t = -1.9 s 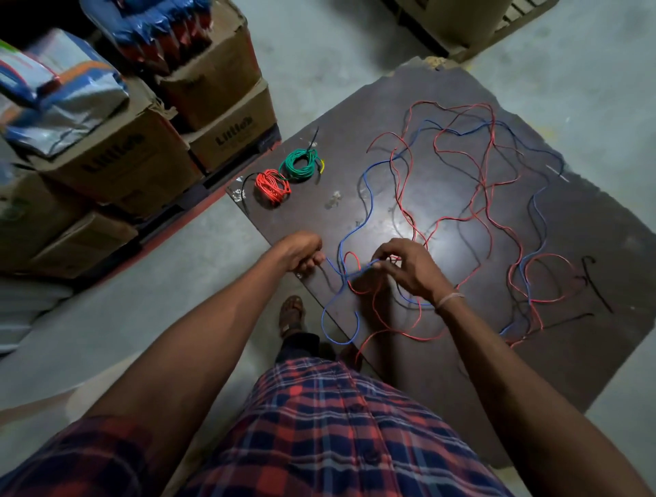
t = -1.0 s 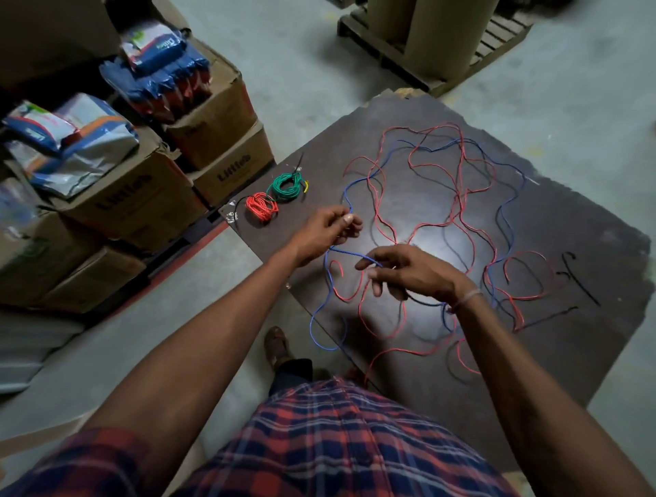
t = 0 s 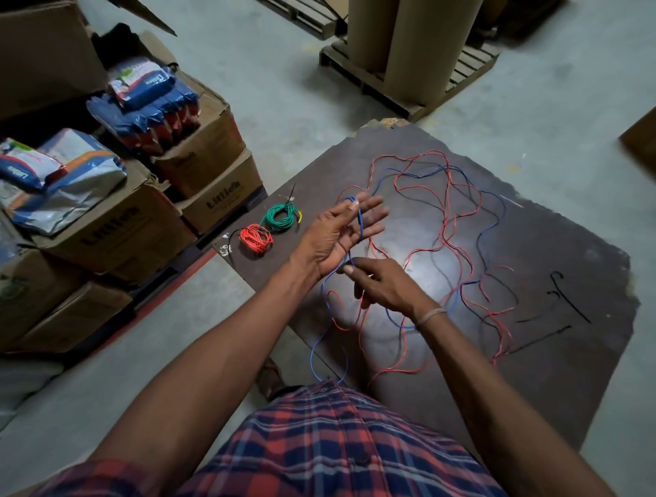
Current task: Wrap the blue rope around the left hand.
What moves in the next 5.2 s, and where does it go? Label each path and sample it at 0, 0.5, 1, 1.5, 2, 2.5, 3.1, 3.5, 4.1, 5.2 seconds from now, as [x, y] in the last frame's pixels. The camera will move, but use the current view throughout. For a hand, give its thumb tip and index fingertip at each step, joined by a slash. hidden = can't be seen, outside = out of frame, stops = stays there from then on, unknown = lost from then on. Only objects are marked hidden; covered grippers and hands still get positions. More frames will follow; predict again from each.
blue rope: [358, 231] [373, 238] [366, 226] [360, 211] [364, 225] [367, 227] [353, 217] [356, 228] [360, 230] [364, 219]
left hand: [359, 209]/[373, 203] [366, 225]/[370, 233] [363, 222]/[383, 234] [355, 183]/[375, 186] [363, 202]/[371, 212] [369, 223]/[385, 237] [345, 198]/[366, 197] [358, 219]/[354, 233] [360, 221]/[382, 231] [359, 220]/[369, 234]
right hand: [348, 266]/[344, 275] [398, 249]/[394, 251] [398, 209]/[396, 220] [344, 280]/[347, 282] [385, 244]/[397, 248] [401, 175]/[404, 181] [343, 271]/[352, 287] [388, 257]/[384, 256] [384, 201]/[386, 209] [396, 190]/[403, 200]

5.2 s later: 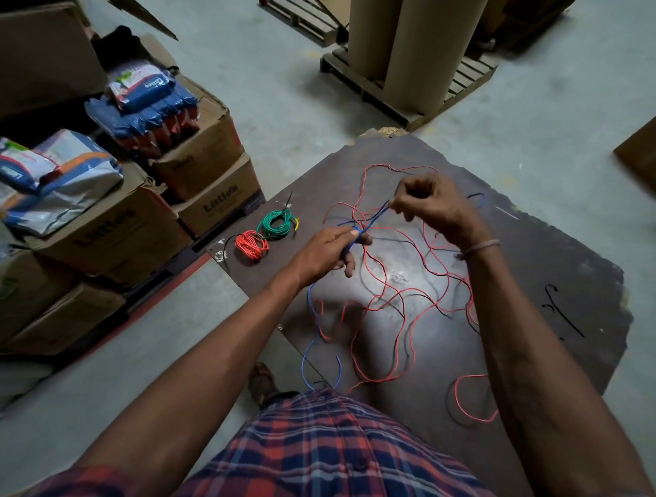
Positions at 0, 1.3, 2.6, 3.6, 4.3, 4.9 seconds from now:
blue rope: [361, 231] [338, 229] [346, 214] [324, 189] [341, 191] [325, 199]
left hand: [355, 231]/[365, 245] [336, 212]/[355, 225] [345, 200]/[361, 206] [335, 191]/[344, 205] [334, 179]/[363, 187] [335, 198]/[340, 218]
right hand: [393, 202]/[399, 213] [389, 171]/[387, 183] [387, 163]/[393, 171] [374, 245]/[365, 246] [357, 223]/[352, 238] [370, 211]/[373, 220]

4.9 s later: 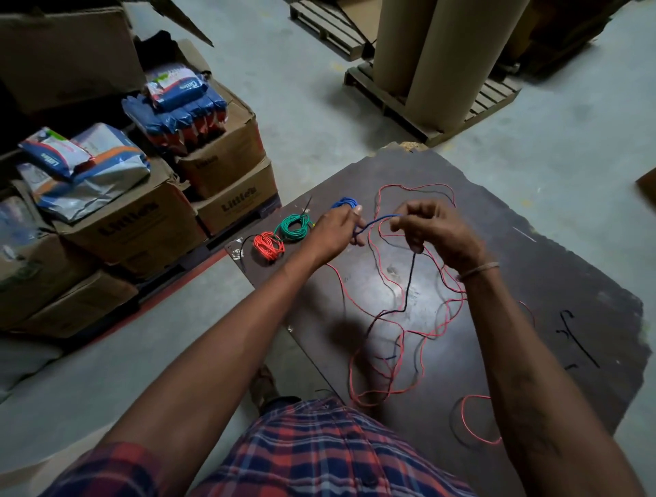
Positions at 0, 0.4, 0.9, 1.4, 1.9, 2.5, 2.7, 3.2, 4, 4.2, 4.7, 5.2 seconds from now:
blue rope: [347, 206] [368, 233] [353, 198] [323, 180] [365, 236] [361, 192] [348, 192] [349, 216] [349, 237] [333, 231] [299, 213] [344, 233]
left hand: [357, 205]/[360, 226] [369, 221]/[385, 236] [345, 176]/[365, 186] [338, 176]/[344, 193] [365, 224]/[375, 249] [348, 173]/[376, 182] [339, 172]/[358, 179] [361, 219]/[352, 239] [355, 206]/[351, 235] [335, 197]/[331, 225] [305, 185]/[293, 203] [353, 194]/[344, 216]
right hand: [392, 221]/[394, 230] [402, 195]/[400, 200] [365, 239]/[354, 252] [374, 259]/[363, 257] [397, 221]/[393, 219] [372, 241]/[366, 269] [364, 251]/[364, 266] [373, 234]/[381, 238] [368, 220]/[375, 219] [349, 207]/[355, 206] [318, 206]/[319, 193] [361, 228]/[359, 216]

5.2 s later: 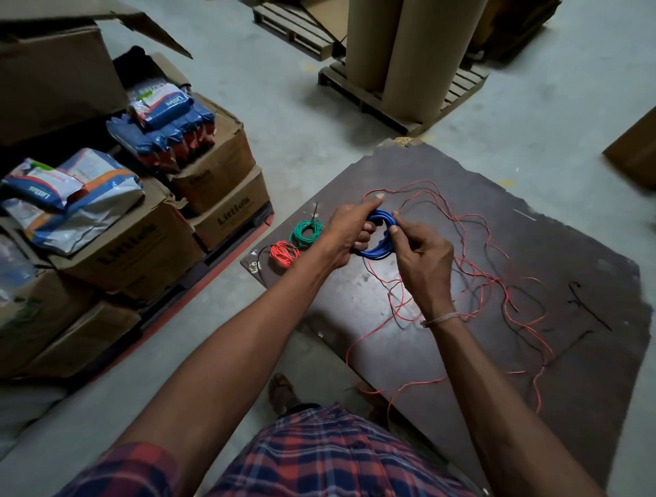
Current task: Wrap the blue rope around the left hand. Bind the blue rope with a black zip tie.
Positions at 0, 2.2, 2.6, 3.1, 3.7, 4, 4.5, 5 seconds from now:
blue rope: [377, 235] [494, 301] [460, 278] [412, 259] [391, 259] [379, 259] [379, 254] [369, 252]
black zip tie: [570, 312] [589, 306] [523, 250] [462, 223] [418, 229] [400, 250] [418, 222] [399, 214]
left hand: [381, 196]/[376, 218] [498, 277]/[492, 285] [460, 254]/[454, 261] [410, 234]/[403, 241] [387, 232]/[380, 241] [379, 231]/[375, 241] [371, 229]/[377, 233] [364, 227]/[360, 225]
right hand: [396, 228]/[391, 216] [594, 313]/[590, 320] [526, 273]/[530, 266] [458, 241]/[457, 235] [409, 247]/[412, 242] [394, 256]/[396, 260] [399, 234]/[405, 227] [394, 231]/[393, 220]

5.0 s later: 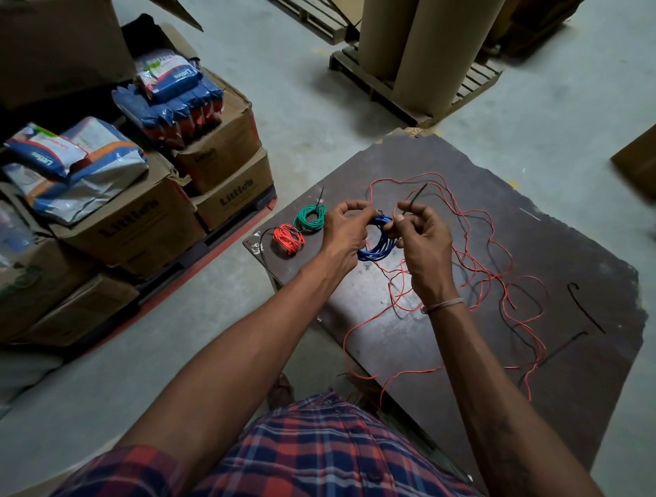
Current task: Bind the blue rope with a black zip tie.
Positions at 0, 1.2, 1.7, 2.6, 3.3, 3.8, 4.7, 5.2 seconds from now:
blue rope: [376, 239] [370, 231] [364, 235] [362, 232] [361, 234] [356, 235] [357, 245] [353, 251]
black zip tie: [409, 203] [382, 200] [384, 216] [374, 206] [374, 209] [372, 215] [373, 219] [370, 213]
left hand: [372, 214]/[369, 211] [369, 203]/[366, 206] [365, 206]/[363, 208] [364, 204]/[362, 205] [367, 209]/[365, 209] [362, 208]/[360, 210] [366, 222]/[367, 224] [362, 229]/[363, 229]
right hand: [404, 218]/[403, 208] [393, 194]/[385, 206] [401, 183]/[396, 186] [383, 201]/[381, 209] [381, 204]/[379, 211] [376, 216]/[380, 217] [383, 212]/[384, 224] [372, 211]/[373, 213]

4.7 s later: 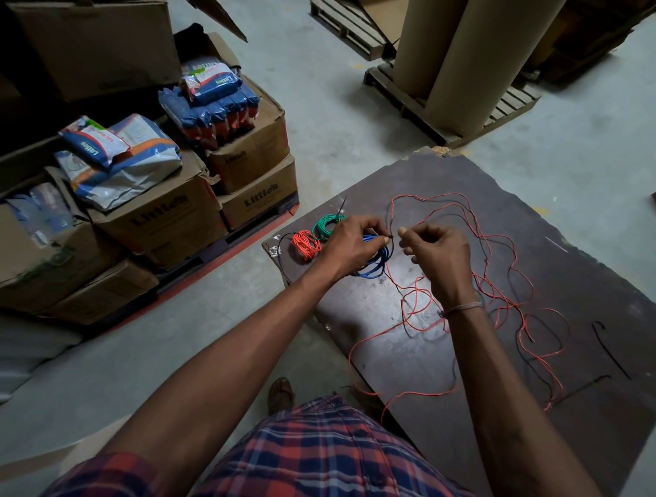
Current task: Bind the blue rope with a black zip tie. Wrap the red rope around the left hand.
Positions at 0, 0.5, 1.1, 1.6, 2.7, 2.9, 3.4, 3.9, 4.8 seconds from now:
blue rope: [373, 257] [369, 263] [369, 268] [373, 275] [365, 216] [365, 206] stops
black zip tie: [392, 234] [390, 227] [392, 223] [389, 222] [352, 193] [370, 188] [375, 188] stops
long loose red rope: [422, 301] [422, 301] [422, 301] [422, 301] [422, 301] [422, 301] [422, 301] [449, 288] [477, 302]
left hand: [384, 236]/[385, 238] [380, 242]/[380, 242] [376, 238]/[373, 245] [384, 248]/[381, 254] [345, 189]/[346, 201] [331, 193]/[333, 196] [358, 220]/[362, 220] [393, 310]/[388, 307] [420, 301]/[423, 284]
right hand: [402, 228]/[402, 239] [391, 225]/[393, 227] [403, 196]/[406, 197] [390, 198]/[394, 196] [374, 217]/[376, 216] [373, 203]/[374, 207] [387, 230]/[389, 224] [465, 307]/[462, 300] [501, 353]/[496, 336]

